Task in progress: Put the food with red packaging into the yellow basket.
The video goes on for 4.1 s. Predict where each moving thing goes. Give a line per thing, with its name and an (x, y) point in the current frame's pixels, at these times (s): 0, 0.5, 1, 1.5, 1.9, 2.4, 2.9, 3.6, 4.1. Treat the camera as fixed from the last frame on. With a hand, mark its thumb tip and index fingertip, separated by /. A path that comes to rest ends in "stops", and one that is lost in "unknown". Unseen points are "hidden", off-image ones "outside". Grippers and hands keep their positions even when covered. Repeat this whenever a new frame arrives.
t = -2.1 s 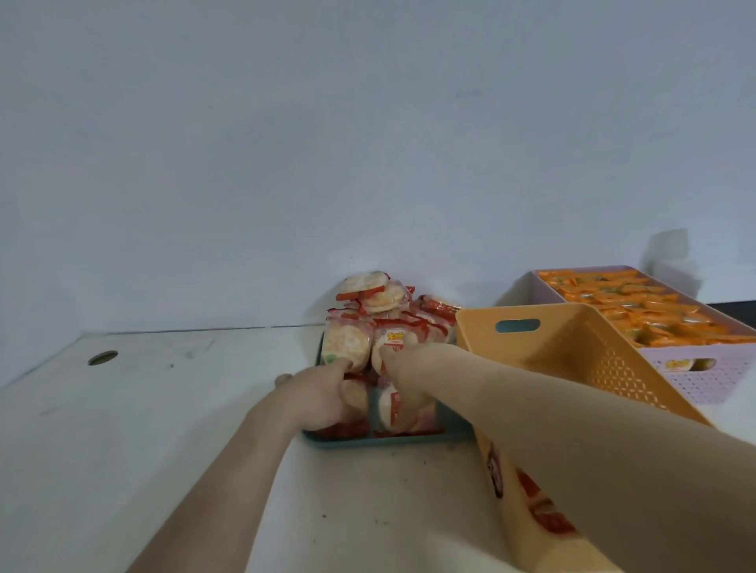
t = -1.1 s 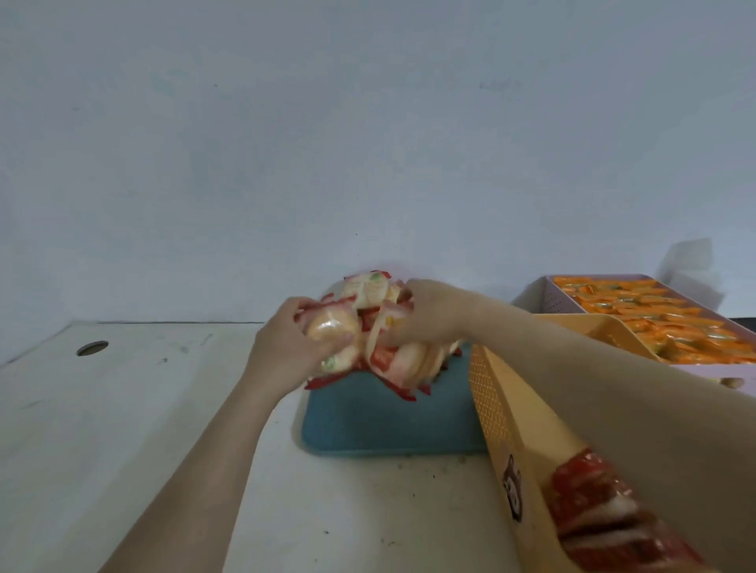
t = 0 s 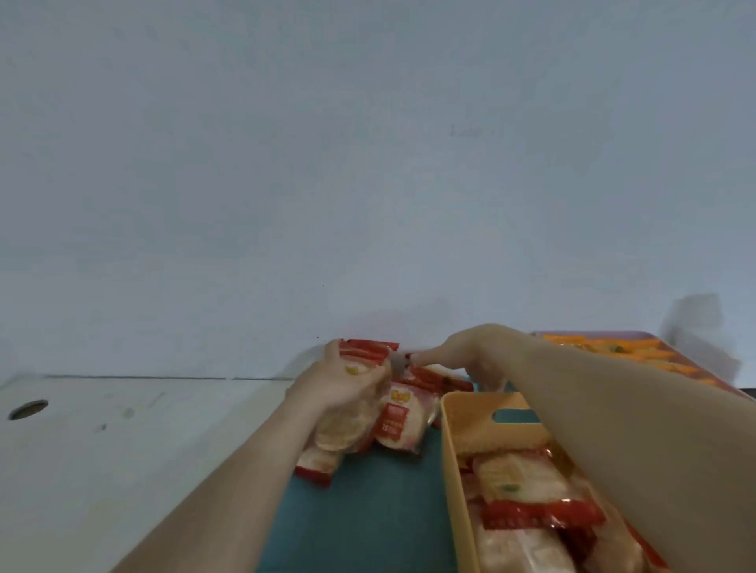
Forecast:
second bunch of red cracker packets: (372, 402) (389, 354) (607, 498) (600, 558) outside outside hidden hidden hidden
red rice cracker packet: hidden hidden hidden hidden (419, 563) (421, 559) (448, 492) outside hidden
red rice cracker packet: hidden hidden hidden hidden outside (559, 571) (594, 474) (561, 534) (561, 537)
left hand: (397, 364)/(340, 345) (406, 333)/(367, 285) (636, 411)/(542, 325) (497, 536)/(492, 458) (390, 492)/(375, 439) outside/(456, 502) (454, 522)/(425, 490) outside (460, 550)/(456, 516)
right hand: (401, 359)/(444, 361) (398, 316)/(396, 312) (599, 388)/(568, 368) (603, 500)/(558, 417) (559, 513)/(558, 435) outside/(547, 485) (631, 513)/(599, 463) (558, 547)/(562, 430) (560, 546)/(576, 452)

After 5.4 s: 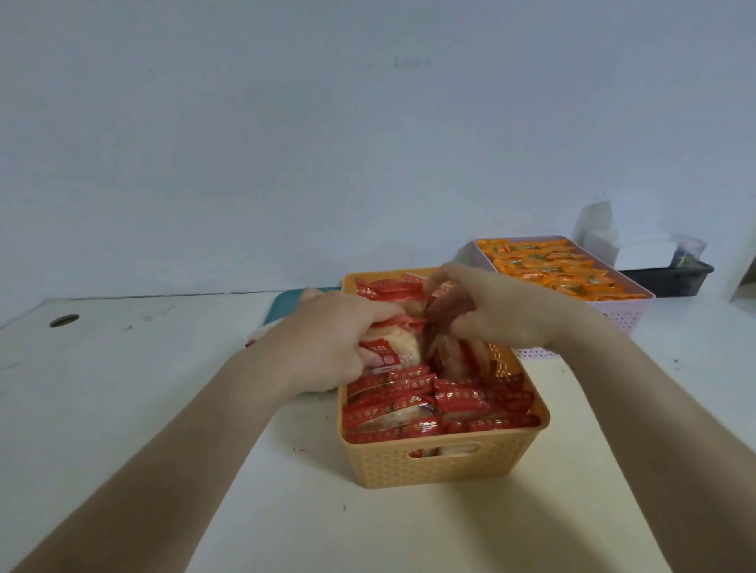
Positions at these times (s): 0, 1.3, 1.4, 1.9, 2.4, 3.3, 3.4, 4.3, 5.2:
red rice cracker packet: hidden (455, 333) (455, 332) (473, 291) (461, 322) hidden hidden hidden hidden
red rice cracker packet: hidden hidden hidden hidden hidden hidden hidden (373, 294) (369, 310)
left hand: (392, 352)/(417, 299) (449, 360)/(445, 339) (446, 348)/(441, 335) (467, 344)/(460, 332) (457, 375)/(456, 356) (393, 337)/(407, 333) (392, 324)/(405, 330) (349, 273)/(359, 288) (353, 302)/(359, 321)
right hand: (445, 326)/(417, 292) (445, 328)/(433, 296) (458, 330)/(441, 299) (480, 234)/(457, 193) (463, 362)/(442, 319) (428, 306)/(434, 326) (433, 311)/(422, 330) (422, 327)/(399, 323) (411, 341)/(383, 335)

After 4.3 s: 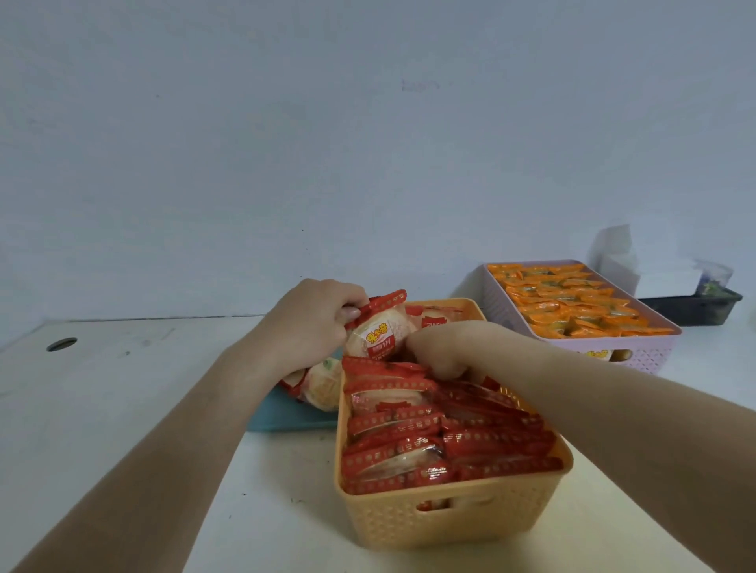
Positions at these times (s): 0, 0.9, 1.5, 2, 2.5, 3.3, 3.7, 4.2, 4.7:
red rice cracker packet: (378, 328) (374, 348) (382, 358) hidden hidden hidden hidden hidden hidden
red rice cracker packet: hidden hidden (432, 332) (419, 290) (438, 345) hidden hidden hidden hidden
red rice cracker packet: hidden hidden hidden hidden hidden hidden (444, 359) (456, 347) (440, 389)
left hand: (353, 306)/(363, 323) (356, 337)/(363, 362) (368, 343)/(387, 356) (397, 362)/(395, 368) (442, 360)/(451, 319) (483, 415)/(451, 375) (490, 420)/(434, 414) (482, 410)/(437, 398) (414, 369)/(391, 398)
right hand: (431, 363)/(405, 356) (419, 379)/(389, 371) (440, 343)/(415, 326) (436, 267)/(430, 284) (455, 351)/(455, 358) (458, 342)/(452, 335) (439, 362)/(422, 352) (465, 341)/(462, 309) (433, 375)/(429, 357)

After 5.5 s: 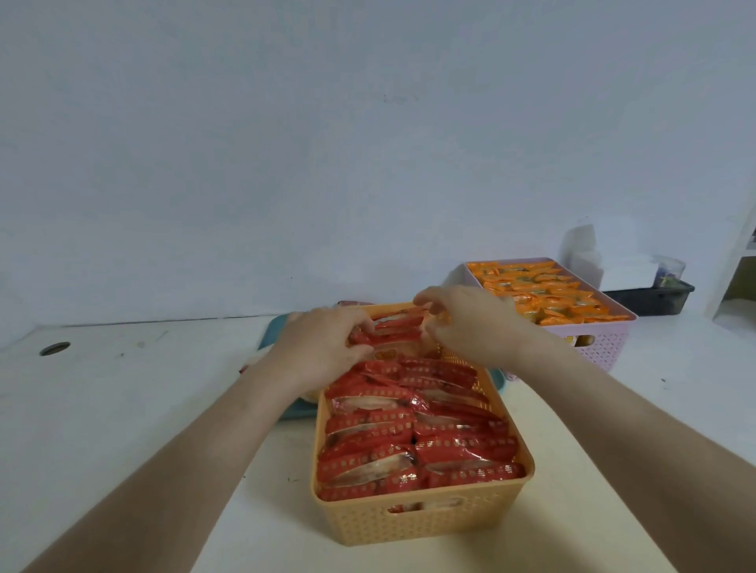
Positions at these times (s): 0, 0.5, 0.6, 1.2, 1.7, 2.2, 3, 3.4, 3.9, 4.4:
red rice cracker packet: (272, 352) (272, 352) (272, 352) (280, 327) (259, 355) (231, 297) (350, 302) (363, 322) stops
red rice cracker packet: (307, 368) (307, 368) (307, 368) (307, 368) (305, 360) (271, 280) (445, 264) (436, 252) (379, 261) (378, 260)
red rice cracker packet: hidden hidden hidden (302, 384) (313, 386) (287, 310) (414, 287) (405, 291) (435, 307) (431, 317)
left hand: (379, 339)/(381, 325) (337, 310)/(359, 315) (296, 288)/(316, 289) (293, 345)/(292, 316) (271, 333)/(262, 332) (222, 275)/(228, 271) (344, 298)/(350, 286) (375, 274)/(367, 257) (358, 249)/(362, 223) (347, 248)/(372, 221)
right hand: (429, 310)/(409, 297) (425, 294)/(403, 286) (422, 268)/(406, 260) (336, 329)/(337, 327) (309, 366)/(289, 346) (276, 303)/(273, 265) (435, 263)/(466, 243) (428, 250)/(449, 234) (427, 296)/(448, 287) (412, 318)/(431, 316)

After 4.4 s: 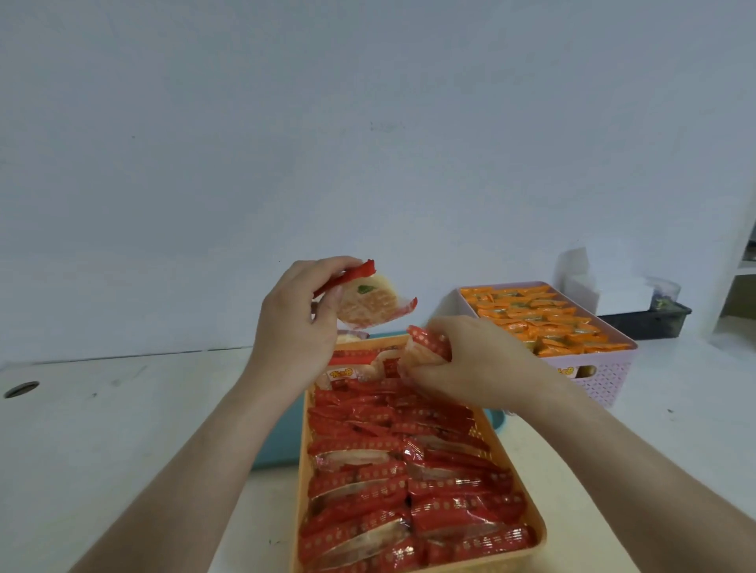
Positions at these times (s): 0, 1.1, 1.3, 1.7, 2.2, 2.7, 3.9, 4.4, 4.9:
red rice cracker packet: (366, 300) (345, 314) (349, 336) (361, 368) hidden hidden hidden hidden hidden
red rice cracker packet: (425, 354) (437, 383) hidden hidden hidden hidden hidden hidden hidden
red rice cracker packet: hidden (420, 316) (390, 327) (405, 341) (420, 357) (418, 382) hidden hidden hidden
red rice cracker packet: (337, 336) (337, 336) (337, 336) (337, 336) (337, 336) (337, 336) (337, 336) (345, 345) (291, 285)
red rice cracker packet: hidden hidden hidden hidden hidden hidden hidden (388, 352) (407, 310)
left hand: (334, 285)/(360, 255) (329, 270)/(335, 275) (336, 296)/(344, 297) (361, 354)/(375, 354) (375, 344)/(390, 324) (373, 327)/(377, 320) (299, 306)/(310, 303) (355, 361)/(337, 332) (294, 297)/(279, 272)
right hand: (405, 358)/(426, 354) (419, 325)/(421, 338) (383, 352)/(400, 353) (395, 355)/(415, 345) (438, 332)/(427, 316) (411, 361)/(417, 362) (401, 277)/(393, 284) (388, 352)/(381, 339) (406, 297)/(398, 274)

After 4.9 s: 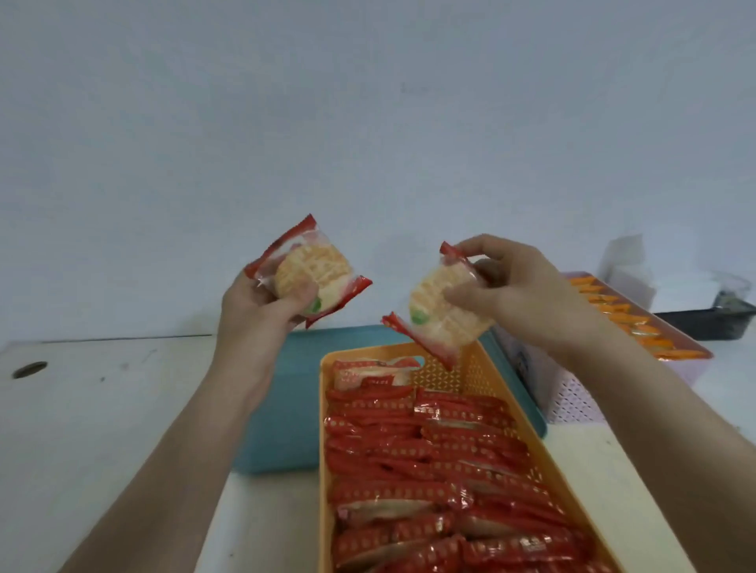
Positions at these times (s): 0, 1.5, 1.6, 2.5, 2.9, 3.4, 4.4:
red rice cracker packet: (311, 274) (275, 303) (294, 309) (418, 343) (435, 362) hidden hidden
red rice cracker packet: (446, 307) (384, 342) (384, 366) (443, 391) hidden hidden hidden
left hand: (313, 288)/(297, 257) (231, 303)/(232, 273) (252, 296)/(253, 268) (398, 327)/(402, 311) (425, 350)/(444, 322) (437, 398)/(423, 372) (352, 553)/(394, 498)
right hand: (446, 292)/(438, 264) (408, 342)/(394, 322) (390, 357)/(386, 351) (446, 383)/(431, 375) (453, 354)/(445, 350) (453, 363)/(440, 356) (532, 431)/(557, 495)

